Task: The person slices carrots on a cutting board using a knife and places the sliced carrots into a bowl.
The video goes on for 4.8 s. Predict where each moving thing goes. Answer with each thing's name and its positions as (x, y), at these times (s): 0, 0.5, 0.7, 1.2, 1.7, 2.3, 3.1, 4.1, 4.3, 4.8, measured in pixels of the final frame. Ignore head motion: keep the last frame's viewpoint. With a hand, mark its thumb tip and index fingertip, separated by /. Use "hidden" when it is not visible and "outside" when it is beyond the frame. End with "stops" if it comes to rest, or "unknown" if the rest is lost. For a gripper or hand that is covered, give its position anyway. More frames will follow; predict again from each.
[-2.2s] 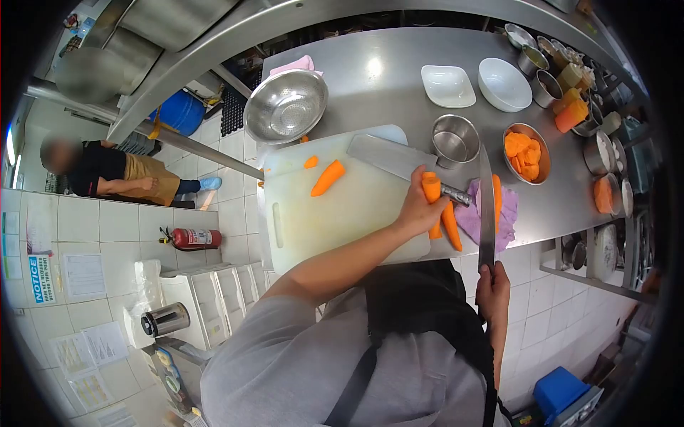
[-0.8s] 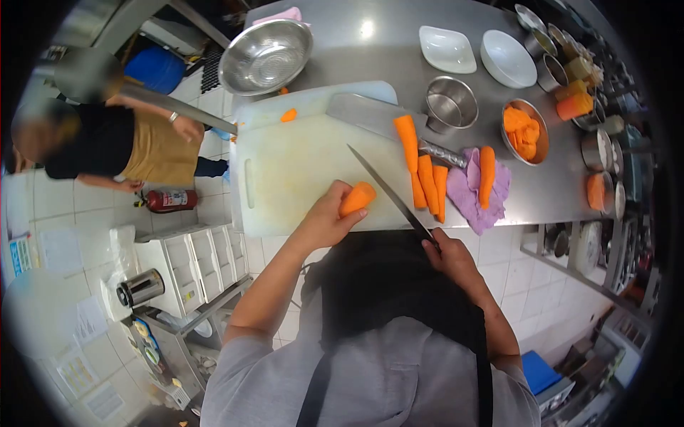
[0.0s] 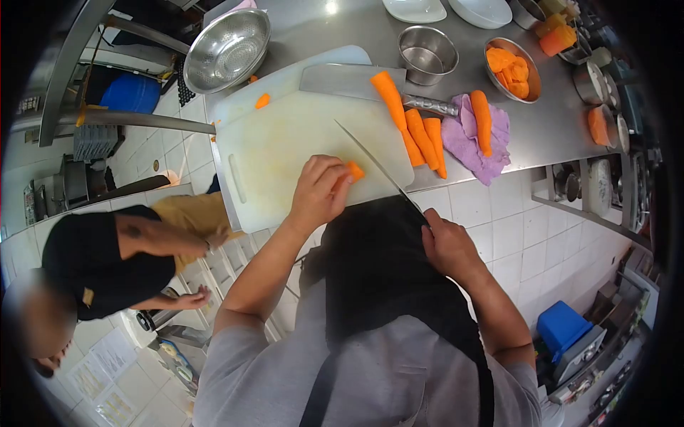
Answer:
long black-handled knife: (387, 175) (381, 197) (383, 202) (379, 202) (365, 183) (381, 203) (441, 221) (419, 184) (415, 183) (414, 187)
round carrot slices: hidden hidden hidden hidden (365, 156) (365, 156) hidden (291, 126) stops
left hand: (348, 174)/(346, 168) (352, 179)/(354, 176) (352, 180)/(354, 177) (351, 180)/(353, 175) (351, 178)/(351, 177) (351, 179)/(351, 175) (361, 148)/(357, 139) (297, 147)/(293, 124) (298, 149)/(294, 123) (285, 142)/(281, 141)
right hand: (426, 227)/(431, 222) (428, 253)/(432, 244) (432, 260)/(433, 245) (426, 262)/(431, 255) (413, 235)/(417, 230) (432, 260)/(436, 258) (450, 260)/(456, 264) (447, 252)/(451, 249) (441, 242)/(451, 247) (442, 245)/(449, 246)

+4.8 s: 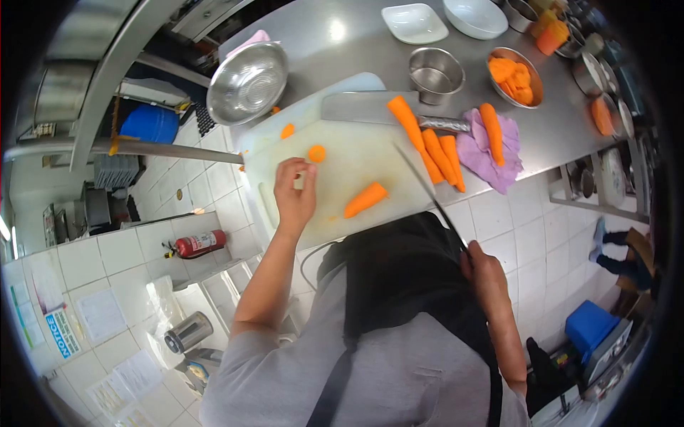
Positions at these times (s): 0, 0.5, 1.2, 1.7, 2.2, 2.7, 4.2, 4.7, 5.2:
long black-handled knife: (436, 203) (404, 213) (407, 222) (385, 198) (401, 219) (396, 210) (390, 208) (394, 215) (409, 200)
left hand: (314, 170)/(310, 169) (379, 198)/(380, 195) (377, 197)/(378, 194) (377, 198)/(376, 196) (376, 199)/(377, 195) (377, 199)/(377, 195) (375, 198)/(373, 196) (374, 197)/(373, 196) (370, 193)/(369, 192)
right hand: (465, 254)/(472, 255) (448, 257)/(454, 256) (458, 270)/(460, 265) (428, 239)/(432, 237) (451, 267)/(455, 261) (444, 255)/(448, 250) (435, 251)/(439, 247) (443, 258)/(447, 255) (446, 245)/(451, 242)

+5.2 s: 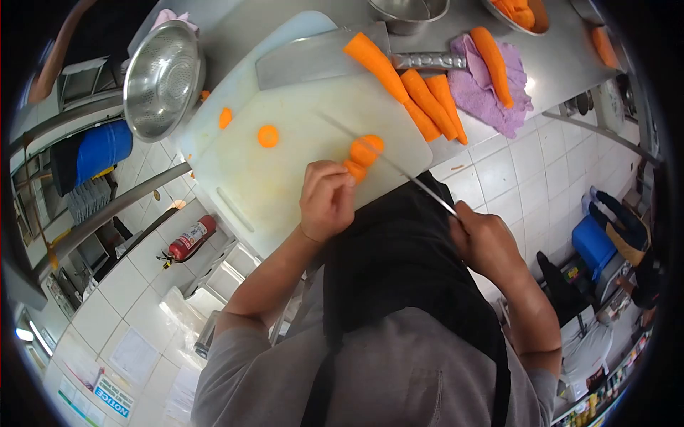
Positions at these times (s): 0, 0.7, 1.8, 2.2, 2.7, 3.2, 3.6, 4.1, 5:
long black-handled knife: (401, 171) (466, 166) (480, 191) (497, 197) (515, 204) (519, 190) (572, 196) (554, 200) (407, 172)
short peeled carrot piece: (352, 173) (370, 154) (322, 169) stops
tapered peeled carrot: (493, 65) (493, 65) (493, 65) (493, 65) (493, 65) (493, 65) (493, 65) (498, 65) (255, 200)
round carrot slices: (268, 136) (268, 136) (258, 129) (365, 39) (528, 15) stops
left hand: (349, 176)/(347, 177) (368, 171)/(375, 135) (275, 143)/(256, 132) (417, 65)/(398, 54) unknown
right hand: (454, 224)/(461, 220) (499, 223)/(504, 220) (500, 237)/(505, 233) (505, 245)/(508, 240) (509, 257)/(512, 256) (520, 240)/(525, 240) (548, 236)/(545, 237) (531, 242)/(530, 246) (456, 216)/(462, 206)

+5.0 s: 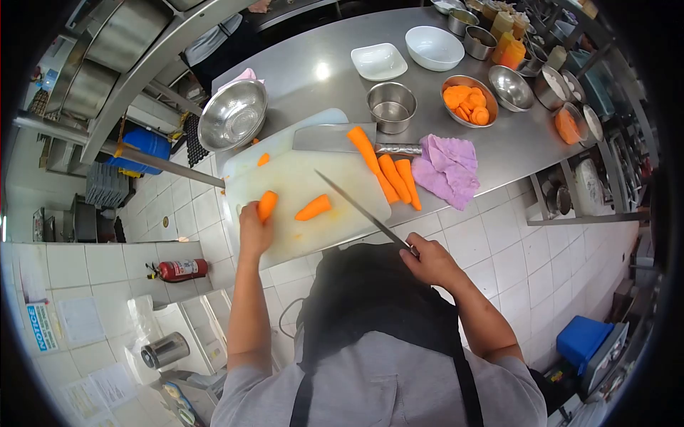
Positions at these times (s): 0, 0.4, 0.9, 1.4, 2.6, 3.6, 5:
long black-handled knife: (369, 216) (413, 217) (452, 246) (383, 216) (362, 229) (356, 237) (343, 221)
short peeled carrot piece: (313, 208) (329, 204) (422, 177) stops
tapered peeled carrot: (265, 208) (267, 205) (267, 205) (271, 205) (303, 218) (327, 201) (322, 203)
left hand: (269, 216)/(258, 202) (331, 211)/(327, 191) (416, 172)/(428, 167) (287, 202)/(278, 187) (313, 230)/(304, 216) (323, 208)/(322, 207) (322, 210)/(321, 207)
right hand: (403, 253)/(410, 249) (420, 256)/(428, 261) (442, 286)/(443, 293) (402, 264)/(411, 263) (386, 266)/(394, 266) (399, 285)/(401, 274) (382, 256)/(387, 256)

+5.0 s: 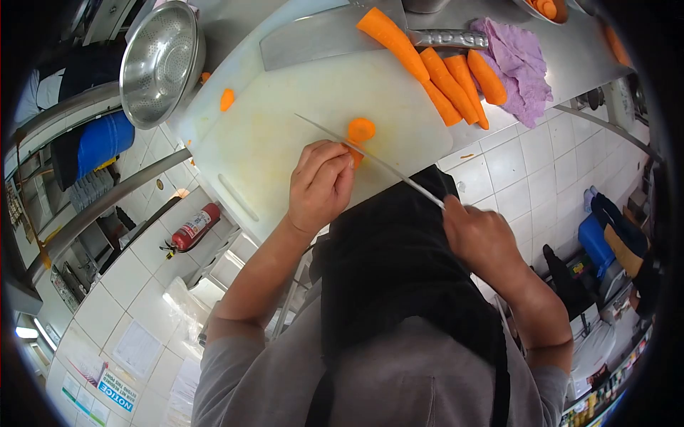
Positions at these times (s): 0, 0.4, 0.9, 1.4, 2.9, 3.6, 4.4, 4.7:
long black-handled knife: (383, 164) (376, 159) (381, 167) (385, 175) (386, 179) (366, 159) (514, 218) (488, 279)
left hand: (349, 158)/(347, 158) (346, 159)/(346, 160) (346, 161)/(345, 160) (345, 161)/(344, 163) (343, 166)/(342, 166) (340, 169)/(339, 169) (349, 160)/(346, 168) (357, 171)/(359, 169)
right hand: (450, 214)/(458, 216) (441, 208)/(450, 208) (451, 217)/(459, 219) (456, 226)/(464, 229) (459, 231)/(466, 231) (434, 206)/(439, 205) (517, 271)/(515, 273) (478, 322)/(477, 318)

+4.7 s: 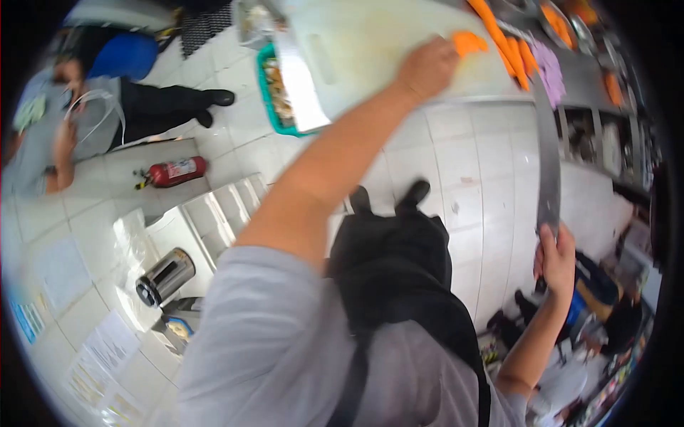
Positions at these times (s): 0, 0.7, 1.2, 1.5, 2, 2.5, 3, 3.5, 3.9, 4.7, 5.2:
long black-handled knife: (548, 171) (557, 254) (548, 265) (556, 254) (554, 250) (550, 237) (491, 321) (459, 363) (478, 365) (485, 355) (481, 356)
tapered peeled carrot: (453, 47) (453, 45) (448, 46) (446, 46) (452, 48) (450, 61) stops
left hand: (449, 64)/(451, 62) (456, 55)/(454, 53) (440, 51)/(441, 45) (443, 56)/(448, 49) (443, 63)/(446, 49) (339, 211)/(303, 209) (314, 303)/(283, 305) (338, 326)/(315, 326) (437, 330)/(432, 327) (417, 376)/(403, 381) (364, 362)/(356, 360)
right hand: (544, 225)/(538, 229) (538, 294)/(535, 296) (536, 289)/(534, 292) (541, 285)/(538, 291) (537, 283)/(533, 285) (542, 270)/(541, 274) (482, 338)/(480, 334) (451, 374)/(450, 369) (468, 376)/(466, 372) (480, 366)/(480, 360) (479, 365)/(479, 363)

